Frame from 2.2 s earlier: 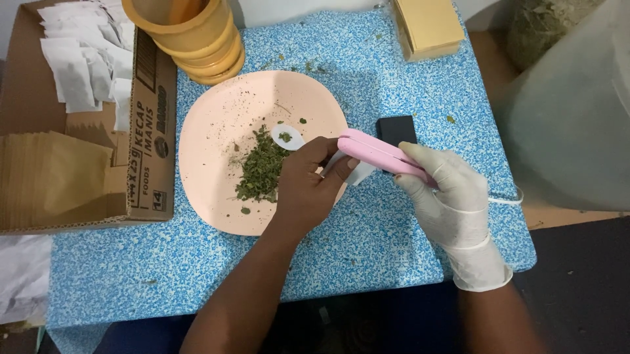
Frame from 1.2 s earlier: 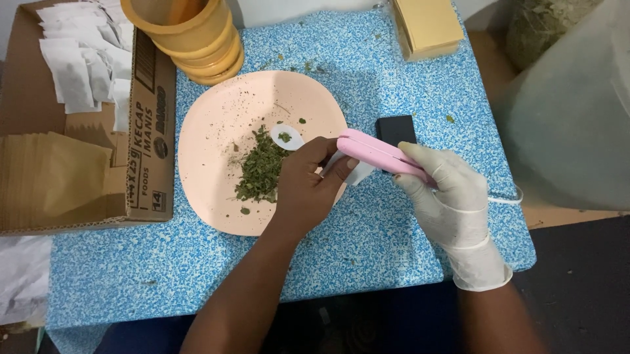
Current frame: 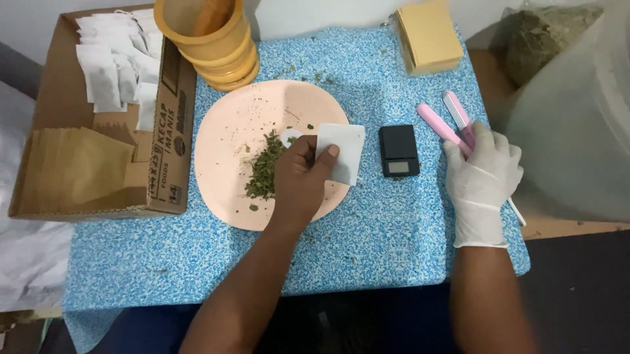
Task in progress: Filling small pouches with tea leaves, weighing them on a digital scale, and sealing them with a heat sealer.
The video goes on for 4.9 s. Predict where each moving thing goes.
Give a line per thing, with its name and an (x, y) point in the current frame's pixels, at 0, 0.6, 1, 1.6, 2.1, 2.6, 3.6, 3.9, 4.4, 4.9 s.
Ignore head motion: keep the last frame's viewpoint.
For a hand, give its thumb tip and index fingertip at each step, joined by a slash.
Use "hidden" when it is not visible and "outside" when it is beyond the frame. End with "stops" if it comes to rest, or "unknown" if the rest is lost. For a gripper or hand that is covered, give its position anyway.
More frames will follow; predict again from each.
white filled tea bag: (340, 153) (266, 195) (253, 223) (262, 223) stops
brown paper pouch: hidden hidden hidden hidden hidden hidden (265, 117) (264, 111) (270, 120) (274, 102)
left hand: (333, 148)/(336, 149) (259, 190)/(264, 190) (235, 221)/(236, 217) (233, 183)/(232, 177) (261, 123)/(264, 122) (241, 118)/(244, 116) (224, 112)/(204, 86) (226, 110)/(194, 79) (266, 136)/(249, 95) (271, 140)/(267, 118)
right hand: (447, 143)/(472, 127) (289, 193)/(298, 145) (264, 211)/(259, 189) (352, 118)/(350, 107) (446, 43)/(457, 48) (456, 43)/(462, 43) (305, 131)/(313, 86) (307, 126)/(319, 83) (286, 136)/(291, 99) (290, 139)/(280, 111)

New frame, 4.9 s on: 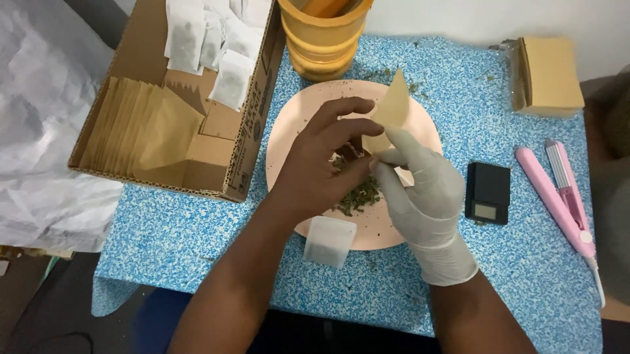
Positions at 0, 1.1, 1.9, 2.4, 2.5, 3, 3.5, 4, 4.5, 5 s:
brown paper pouch: (388, 116) (382, 115) (365, 141) (372, 155) (373, 157) (373, 158) (373, 157) (370, 166) (372, 164) (372, 182)
left hand: (372, 157)/(379, 133) (352, 151)/(371, 135) (349, 137)/(364, 128) (363, 160)/(375, 144) (364, 159)/(374, 144) (353, 154)/(372, 139) (354, 146)/(369, 136) (348, 143)/(367, 136) (319, 150)/(354, 122) (365, 203)/(395, 140)
right hand: (385, 157)/(394, 129) (388, 154)/(382, 155) (376, 161)/(376, 145) (378, 155)/(381, 159) (383, 152)/(386, 157) (380, 157)/(389, 155) (374, 160)/(387, 159) (378, 166)/(383, 163) (391, 160)/(377, 150) (398, 158)/(416, 200)

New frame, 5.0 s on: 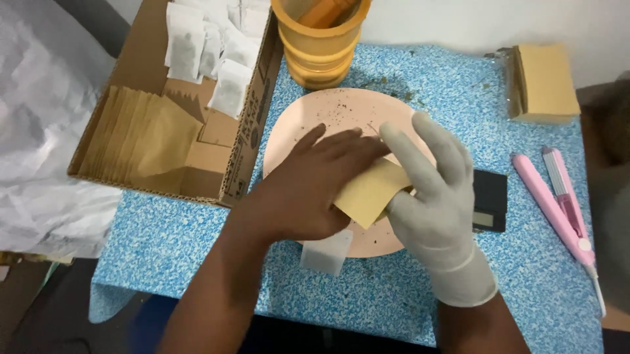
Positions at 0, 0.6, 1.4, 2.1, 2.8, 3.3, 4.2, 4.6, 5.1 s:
white filled tea bag: (326, 253) (326, 253) (326, 253) (326, 253) (326, 253) (326, 253) (320, 250) (350, 224) (415, 156)
brown paper pouch: (369, 191) (346, 195) (348, 189) (360, 199) (351, 198) (356, 205) (332, 158) (332, 148) (346, 160)
left hand: (362, 212)/(391, 149) (351, 210)/(371, 163) (347, 212)/(364, 162) (333, 211)/(366, 155) (321, 207)/(351, 153) (334, 224)/(370, 171) (333, 181)/(338, 122) (336, 174)/(327, 113) (335, 177)/(338, 125)
right hand: (393, 168)/(412, 209) (356, 192)/(377, 198) (371, 200)/(367, 209) (378, 208)/(352, 200) (398, 208)/(365, 213) (398, 212)/(396, 233) (331, 242)/(321, 218) (349, 225)/(344, 217) (435, 152)/(442, 130)

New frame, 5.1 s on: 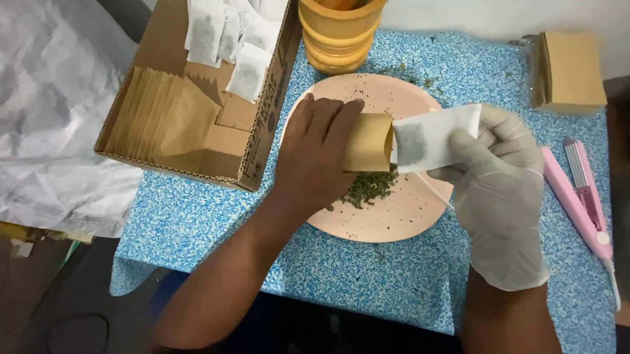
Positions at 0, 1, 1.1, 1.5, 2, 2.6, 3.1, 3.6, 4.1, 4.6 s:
white filled tea bag: (436, 139) (435, 139) (435, 139) (430, 140) (416, 141) (409, 147) (409, 147) hidden hidden hidden
brown paper pouch: (364, 143) (370, 146) (371, 147) (372, 147) (371, 145) (372, 147) (380, 154) (382, 161) (376, 166) (373, 178)
left hand: (351, 161)/(359, 106) (362, 157)/(366, 108) (364, 163)/(365, 108) (363, 162)/(367, 108) (359, 163)/(363, 107) (357, 166)/(365, 109) (363, 172)/(377, 115) (371, 188)/(384, 119) (366, 199)/(393, 126) (363, 204)/(401, 148)
right hand: (456, 136)/(466, 113) (455, 135)/(460, 113) (455, 135)/(459, 114) (445, 136)/(449, 114) (435, 141)/(439, 118) (424, 151)/(430, 130) (406, 163)/(419, 134) (407, 163)/(411, 124) (401, 180)/(401, 175) (382, 182)/(387, 177)

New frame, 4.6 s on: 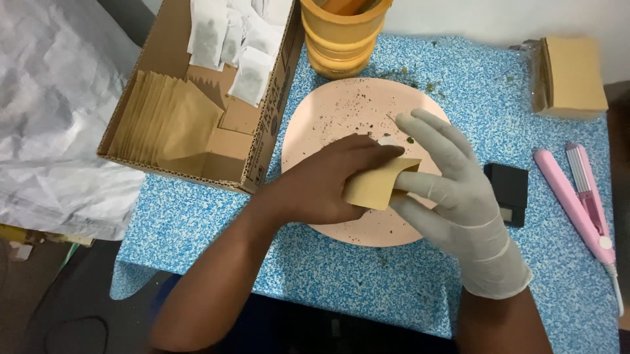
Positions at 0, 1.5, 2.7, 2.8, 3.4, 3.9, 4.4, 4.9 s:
brown paper pouch: (376, 183) (382, 175) (386, 169) (387, 168) (385, 163) (374, 164) (377, 162) (388, 176)
left hand: (366, 208)/(404, 153) (350, 178)/(396, 146) (355, 169)/(393, 138) (352, 170)/(391, 133) (353, 162)/(391, 135) (367, 157)/(349, 172) (369, 151)/(364, 157) (380, 167)/(348, 178)
right hand: (385, 187)/(391, 182) (380, 177)/(402, 188) (381, 181)/(407, 189) (381, 179)/(410, 187) (407, 162)/(426, 135) (419, 163)/(432, 136) (533, 149)/(546, 126) (549, 207)/(588, 190)

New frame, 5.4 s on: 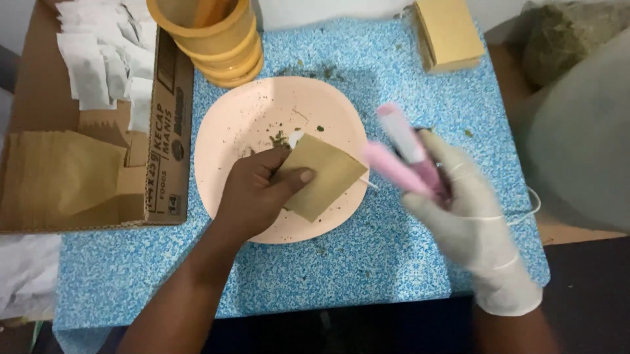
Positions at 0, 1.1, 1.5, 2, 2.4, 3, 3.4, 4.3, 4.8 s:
pink heat sealer: (418, 169) (380, 194) (381, 193) (380, 194) (379, 194) (411, 170) (420, 164) (414, 168) (413, 168)
brown paper pouch: (319, 177) (339, 201) (340, 200) (339, 200) (338, 201) (357, 164) (362, 159) (357, 163) (357, 164)
left hand: (309, 172)/(308, 176) (332, 194)/(340, 174) (333, 195)/(341, 175) (334, 193)/(340, 181) (333, 194)/(339, 182) (291, 152)/(295, 142) (280, 147)/(285, 139) stops
right hand: (404, 196)/(404, 142) (375, 216)/(379, 174) (375, 212)/(378, 175) (374, 213)/(379, 177) (374, 210)/(379, 177) (406, 181)/(405, 158) (413, 177)/(417, 156) (410, 181)/(413, 160) (409, 184)/(414, 158)

